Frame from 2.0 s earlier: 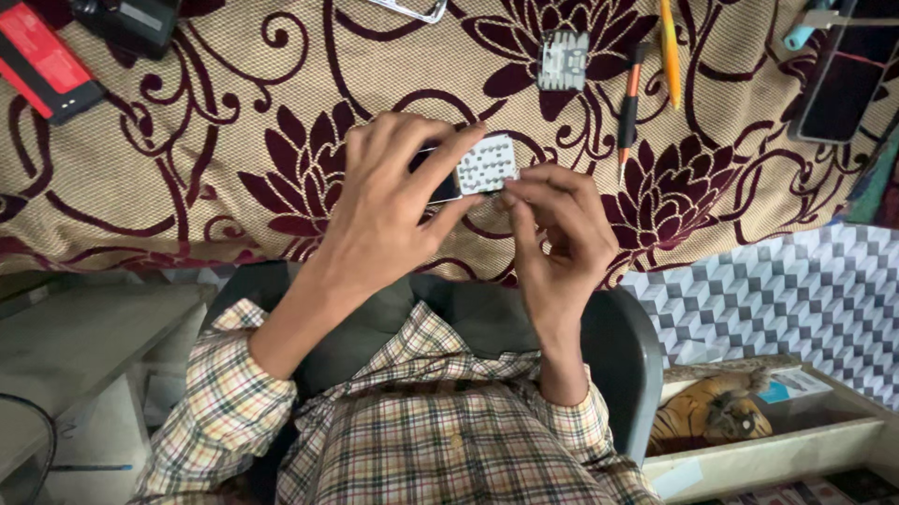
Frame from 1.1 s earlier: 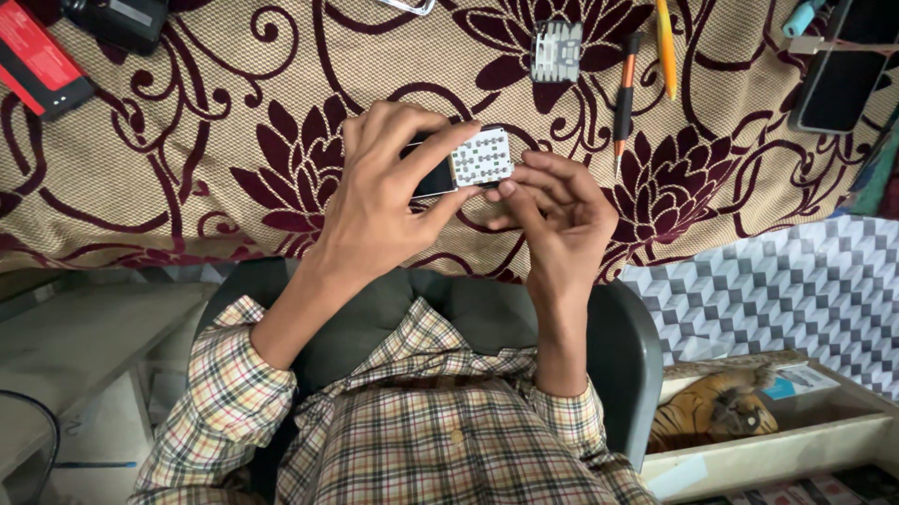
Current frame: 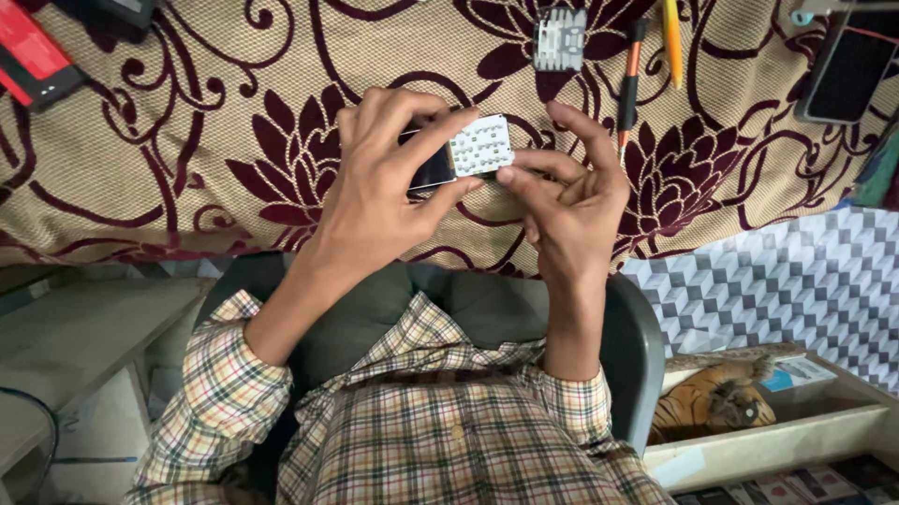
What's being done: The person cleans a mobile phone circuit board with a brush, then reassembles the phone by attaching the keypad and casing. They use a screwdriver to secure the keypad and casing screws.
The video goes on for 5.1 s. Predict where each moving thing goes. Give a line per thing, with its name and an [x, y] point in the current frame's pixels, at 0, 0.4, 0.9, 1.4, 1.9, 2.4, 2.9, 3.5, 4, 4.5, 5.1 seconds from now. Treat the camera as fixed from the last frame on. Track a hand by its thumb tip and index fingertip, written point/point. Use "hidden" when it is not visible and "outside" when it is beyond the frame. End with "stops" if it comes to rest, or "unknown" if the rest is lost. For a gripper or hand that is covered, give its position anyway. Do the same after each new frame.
left hand: [480, 190]/[470, 115] [478, 197]/[472, 122] [475, 193]/[474, 122] [474, 190]/[474, 122] [471, 185]/[478, 122] [479, 187]/[474, 123] [479, 184]/[488, 146] [424, 199]/[425, 158] [437, 203]/[421, 128] [435, 191]/[435, 148] [432, 187]/[439, 156]
right hand: [510, 171]/[552, 111] [510, 173]/[561, 104] [516, 169]/[566, 110] [535, 181]/[550, 129] [518, 185]/[564, 131] [522, 180]/[519, 160] [523, 192]/[509, 160] [514, 168]/[507, 144] [536, 164]/[527, 137] [520, 158]/[523, 133] [518, 163]/[522, 138]

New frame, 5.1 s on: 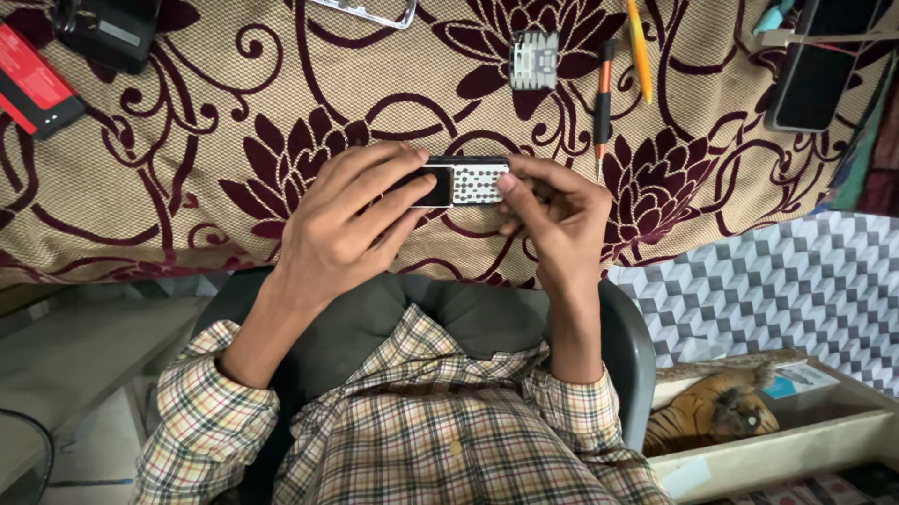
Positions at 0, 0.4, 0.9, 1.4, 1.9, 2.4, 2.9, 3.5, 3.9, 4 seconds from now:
opened mobile phone with screen and white keypad board: [445, 182] [445, 183] [440, 175] [430, 181] [424, 175] [423, 182] [431, 196] [428, 207] stops
left hand: [422, 208]/[428, 178] [420, 208]/[428, 179] [422, 211]/[419, 168] [402, 201]/[422, 160] [371, 194]/[421, 150] [426, 228]/[432, 199] [432, 241]/[447, 233] [441, 277]/[445, 254] [441, 278]/[443, 254] [438, 271]/[438, 250]
right hand: [506, 182]/[508, 159] [503, 180]/[508, 156] [507, 188]/[513, 150] [497, 218]/[501, 182] [453, 220]/[471, 180] [430, 233]/[450, 201] [459, 248]/[480, 218] [456, 264]/[475, 238] [461, 258]/[479, 238] [458, 255]/[471, 243]

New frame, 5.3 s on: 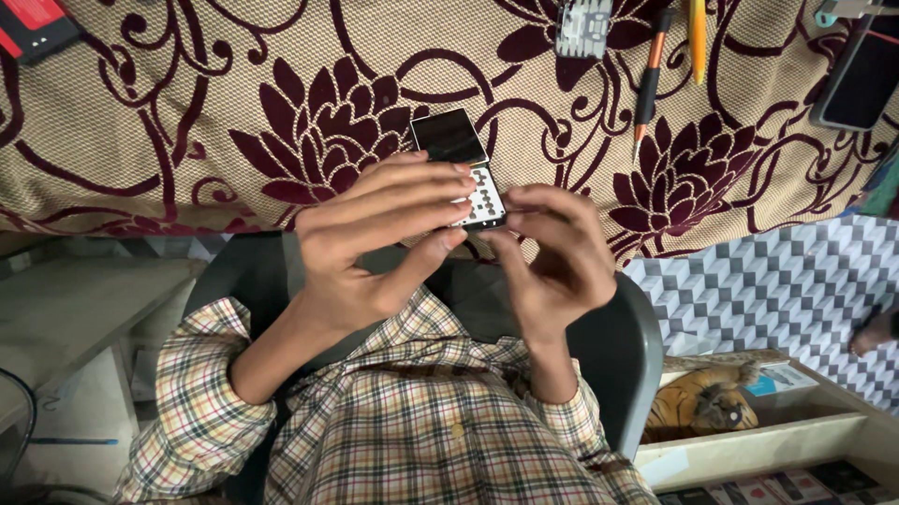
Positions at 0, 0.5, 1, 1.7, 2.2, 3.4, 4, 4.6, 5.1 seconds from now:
opened mobile phone with screen and white keypad board: [459, 166] [457, 168] [463, 151] [465, 139] [468, 126] [453, 128] [444, 126] [431, 125] [431, 125]
left hand: [456, 232]/[463, 207] [464, 238]/[468, 213] [473, 239]/[490, 209] [479, 208]/[515, 173] [467, 182]/[489, 174] [475, 204]/[553, 138] [492, 209]/[559, 159] [489, 224]/[539, 179] [489, 226]/[533, 183]
right hand: [481, 228]/[514, 214] [492, 230]/[501, 229] [512, 207]/[507, 210] [523, 195]/[530, 186] [535, 182]/[542, 165] [533, 195]/[543, 179] [508, 200]/[531, 180] [503, 211]/[508, 197] [502, 217]/[505, 194]

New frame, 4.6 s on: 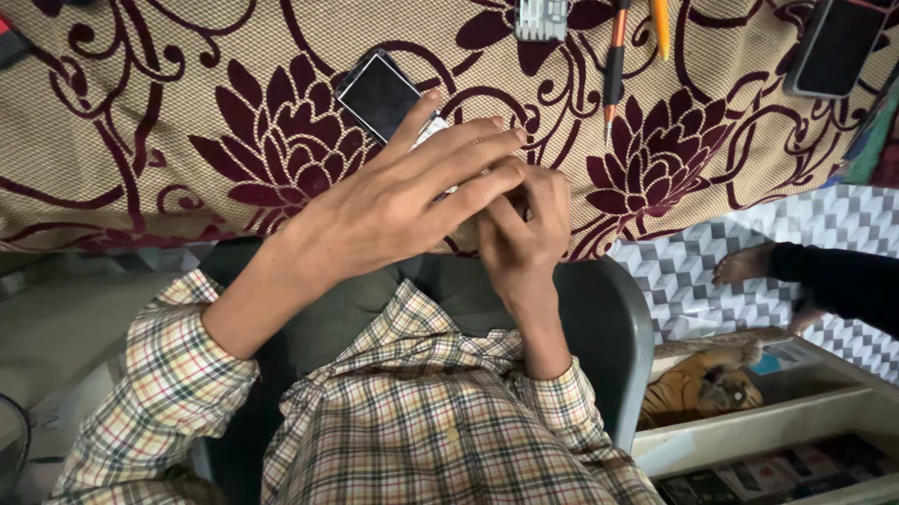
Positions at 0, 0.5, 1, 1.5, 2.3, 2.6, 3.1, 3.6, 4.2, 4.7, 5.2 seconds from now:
left hand: [471, 215]/[514, 165] [471, 217]/[508, 170] [472, 228]/[512, 168] [466, 230]/[510, 172] [468, 231]/[496, 169] [468, 229]/[500, 163] [461, 214]/[487, 155] [387, 201]/[409, 176] [394, 203]/[418, 182] [390, 203]/[408, 192] [410, 198]/[398, 190]
right hand: [486, 202]/[489, 188] [486, 208]/[486, 185] [482, 207]/[480, 188] [477, 203]/[481, 184] [478, 190]/[484, 182] [487, 183]/[480, 181] [495, 185]/[481, 175] [447, 197]/[455, 165] [438, 196]/[433, 180] stops

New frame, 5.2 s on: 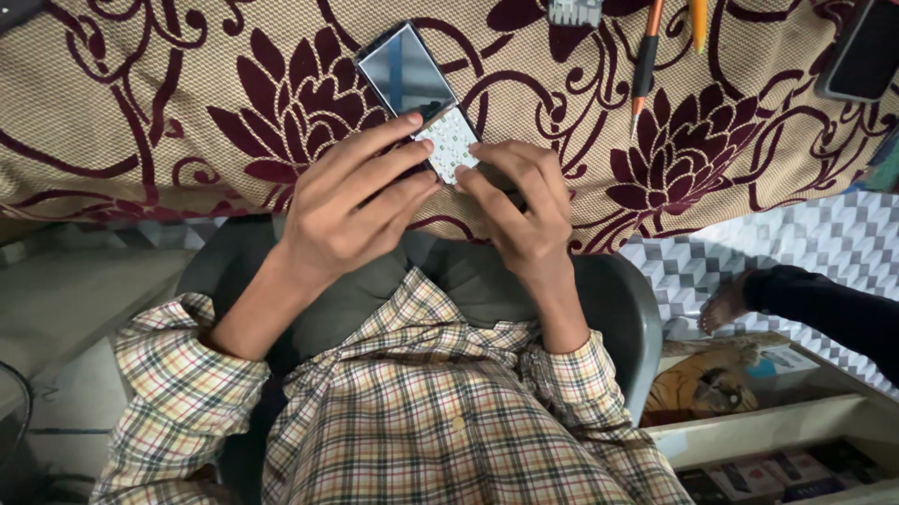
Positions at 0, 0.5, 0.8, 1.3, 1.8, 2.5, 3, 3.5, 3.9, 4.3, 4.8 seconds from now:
left hand: [434, 185]/[423, 176] [427, 178]/[439, 151] [427, 172]/[441, 145] [427, 183]/[440, 150] [432, 176]/[437, 163] [409, 175]/[433, 152] [391, 180]/[413, 154] [411, 179]/[412, 110] [427, 190]/[419, 135] [414, 185]/[428, 170] [427, 183]/[428, 171]
right hand: [459, 188]/[464, 166] [469, 189]/[466, 162] [464, 181]/[464, 159] [465, 183]/[463, 163] [465, 183]/[462, 159] [461, 179]/[463, 161] [438, 183]/[455, 163] [449, 185]/[450, 135] [451, 185]/[441, 156] [451, 184]/[441, 157] [453, 183]/[448, 161]

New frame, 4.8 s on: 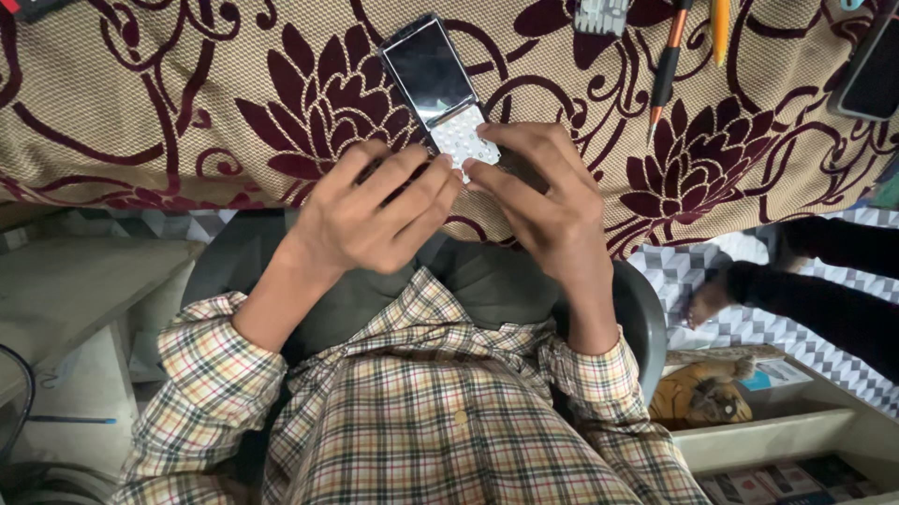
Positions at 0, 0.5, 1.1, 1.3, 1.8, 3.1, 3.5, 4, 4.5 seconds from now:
opened mobile phone with screen and white keypad board: [441, 97] [436, 93] [437, 91] [439, 94] [438, 93] [444, 86] [441, 80] [467, 81] [468, 84]
orange and black screwdriver: [667, 63] [667, 63] [667, 63] [667, 63] [667, 63] [667, 63] [678, 50] [713, 58] [729, 82]
left hand: [447, 183]/[449, 171] [428, 185]/[438, 163] [434, 184]/[457, 160] [436, 184]/[454, 160] [436, 183]/[458, 161] [452, 170]/[456, 157] [484, 180]/[422, 48] [475, 164]/outside [482, 178]/[488, 14]
right hand: [472, 184]/[469, 162] [469, 184]/[473, 159] [474, 179]/[487, 153] [485, 173]/[501, 144] [488, 172]/[501, 147] [656, 151]/[671, 135] [655, 103]/[705, 59] [677, 104]/[771, 43] [698, 114]/[824, 42]

